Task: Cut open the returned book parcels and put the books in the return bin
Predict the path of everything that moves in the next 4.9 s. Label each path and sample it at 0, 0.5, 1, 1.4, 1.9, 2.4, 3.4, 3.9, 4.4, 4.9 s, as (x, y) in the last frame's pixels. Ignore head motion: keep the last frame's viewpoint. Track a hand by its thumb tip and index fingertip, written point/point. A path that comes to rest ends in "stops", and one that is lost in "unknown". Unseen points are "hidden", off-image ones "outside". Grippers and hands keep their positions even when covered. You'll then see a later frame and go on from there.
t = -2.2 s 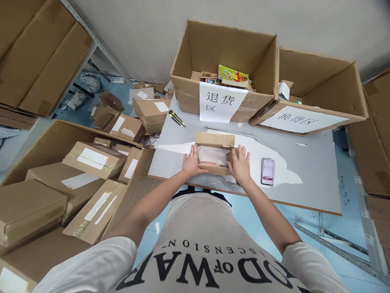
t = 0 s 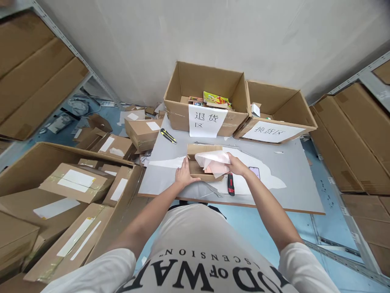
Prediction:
small open cardboard box: (204, 161) (205, 161) (198, 156) stops
white translucent wrapping sheet: (211, 160) (221, 150) (210, 155) (204, 155) (196, 153) (191, 146) (167, 149) stops
small pink book: (213, 168) (221, 161) (211, 168) (210, 165) (220, 168) (223, 162) (212, 165) (220, 158) (210, 159) (212, 162)
left hand: (199, 179)/(187, 157) (196, 160)/(188, 147) (209, 161)/(210, 158) (204, 161)/(204, 158) (194, 155)/(193, 153) (198, 157)/(181, 139) (205, 167)/(207, 163) (213, 174)/(211, 161) (206, 169)/(209, 165) (204, 169)/(208, 163)
right hand: (226, 166)/(222, 158) (232, 159)/(227, 152) unknown

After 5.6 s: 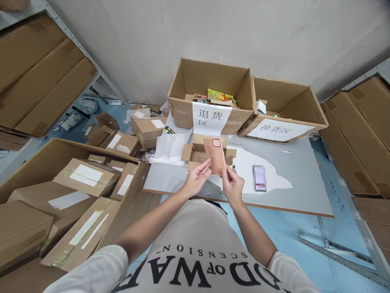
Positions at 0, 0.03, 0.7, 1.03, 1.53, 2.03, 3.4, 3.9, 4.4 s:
small open cardboard box: (201, 153) (201, 153) (201, 153) (201, 153) (201, 153) (201, 153) (207, 154) (180, 147) (107, 116)
small pink book: (215, 155) (214, 156) (209, 156) (209, 155) (227, 105) (222, 101) hidden hidden hidden
left hand: (211, 172)/(211, 159) (211, 172)/(211, 159) (203, 163)/(206, 158) (202, 161)/(204, 155) (194, 160)/(194, 156) (181, 163)/(180, 162) (192, 159)/(195, 162) unknown
right hand: (223, 172)/(223, 163) (221, 173)/(220, 164) (222, 167)/(218, 162) (222, 166)/(218, 160) (235, 114)/(233, 112) (232, 99)/(233, 99) (224, 170)/(221, 171) (200, 158)/(198, 160) (154, 128)/(146, 131)

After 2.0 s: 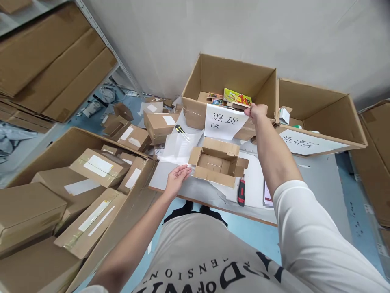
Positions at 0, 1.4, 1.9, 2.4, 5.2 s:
small open cardboard box: (218, 162) (217, 165) (191, 153) (137, 116) hidden
small taped cardboard parcel: (30, 213) (30, 213) (30, 213) (30, 213) (21, 194)
left hand: (188, 170)/(188, 167) (200, 164)/(203, 167) unknown
right hand: (252, 103)/(253, 103) (233, 180)/(230, 181) (209, 165)/(206, 166) (166, 127)/(157, 129) (17, 166)/(31, 165)

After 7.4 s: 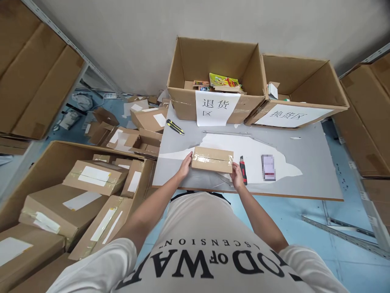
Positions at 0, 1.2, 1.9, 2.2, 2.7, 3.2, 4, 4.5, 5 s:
right hand: (237, 167)/(232, 163) (231, 163)/(229, 171) (235, 164)/(230, 165) (228, 178)/(230, 168) (232, 166)/(230, 163) (230, 162)/(229, 167) (229, 178)/(228, 168) (232, 162)/(231, 158) (230, 163)/(229, 165)

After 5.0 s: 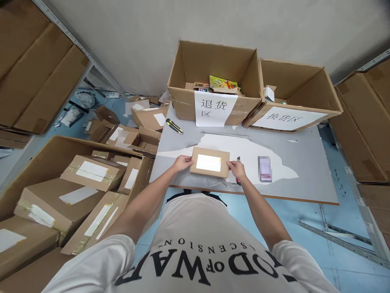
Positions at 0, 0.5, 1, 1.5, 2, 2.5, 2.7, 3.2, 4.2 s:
red and black utility knife: (238, 167) (238, 167) (238, 167) (238, 167) (238, 167) (238, 167) (246, 170) (246, 167) (199, 166)
left hand: (195, 163)/(195, 159) (193, 166)/(193, 159) (195, 173)/(195, 162) (197, 161)/(196, 153) (196, 159)/(195, 155) (194, 155)/(192, 150) (201, 166)/(199, 155) (205, 178)/(207, 166) (207, 181)/(208, 165)
right hand: (227, 162)/(226, 164) (232, 167)/(229, 163) (224, 177)/(224, 167) (232, 160)/(229, 164) (229, 157)/(229, 166) (240, 160)/(239, 162) (236, 174)/(242, 170) (240, 171)/(243, 165) (213, 159)/(203, 154)

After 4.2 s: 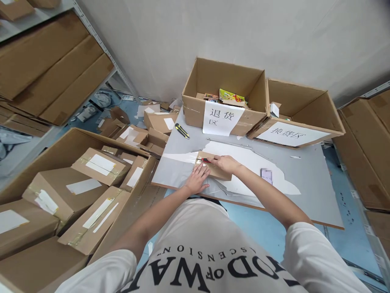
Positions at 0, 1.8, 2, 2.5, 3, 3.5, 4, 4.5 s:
red and black utility knife: (211, 160) (255, 177) (251, 179) (249, 180) (247, 189) (257, 199) (245, 186) (245, 171)
left hand: (209, 186)/(211, 171) (215, 180)/(213, 164) (215, 181)/(215, 158) (216, 180)/(215, 157) (216, 180)/(215, 158) (216, 180)/(216, 157) (200, 153)/(201, 150) (200, 156)/(200, 154)
right hand: (217, 165)/(207, 160) (251, 182)/(249, 176) (245, 183)/(244, 177) (244, 187)/(242, 180) (244, 197)/(241, 188) (252, 202)/(251, 195) (240, 185)/(238, 184) (243, 172)/(242, 172)

